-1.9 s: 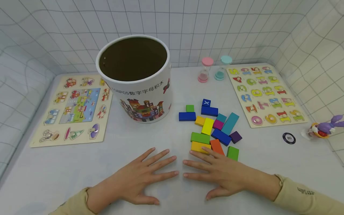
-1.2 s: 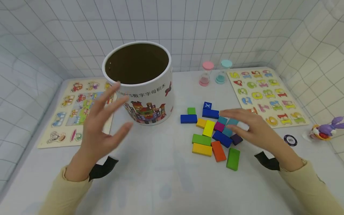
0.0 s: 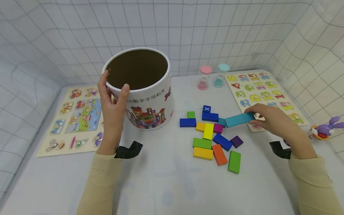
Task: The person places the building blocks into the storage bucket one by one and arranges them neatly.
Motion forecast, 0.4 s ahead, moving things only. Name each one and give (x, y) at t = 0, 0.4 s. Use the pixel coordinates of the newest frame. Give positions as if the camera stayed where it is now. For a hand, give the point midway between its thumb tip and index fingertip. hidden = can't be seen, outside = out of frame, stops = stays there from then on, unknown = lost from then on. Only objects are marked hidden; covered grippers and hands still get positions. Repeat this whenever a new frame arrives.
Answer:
long teal block: (240, 119) (186, 61)
right hand: (241, 119) (193, 68)

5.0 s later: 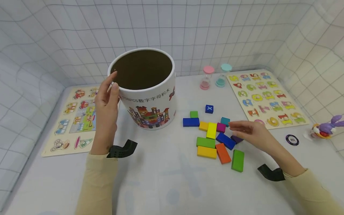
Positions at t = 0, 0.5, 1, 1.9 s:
blue rectangular block: (226, 141) (225, 139) (219, 124) (142, 77)
right hand: (225, 129) (215, 139) (210, 122) (131, 64)

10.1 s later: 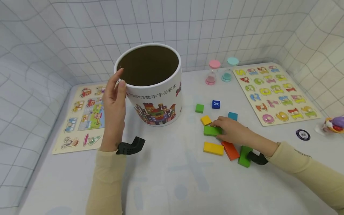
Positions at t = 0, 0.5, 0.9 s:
green rectangular block: (213, 131) (183, 90) (147, 57)
right hand: (207, 133) (179, 95) (146, 62)

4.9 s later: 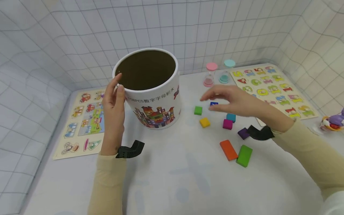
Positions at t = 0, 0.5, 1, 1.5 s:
green rectangular block: (244, 156) (246, 157) (239, 145) (186, 81)
right hand: (200, 105) (237, 158) (232, 149) (181, 84)

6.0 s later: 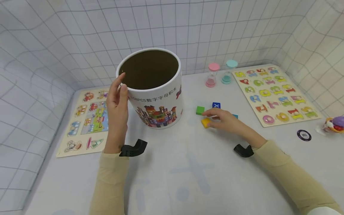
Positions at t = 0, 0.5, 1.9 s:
small yellow square block: (206, 122) (205, 128) (141, 87)
right hand: (199, 120) (197, 130) (129, 79)

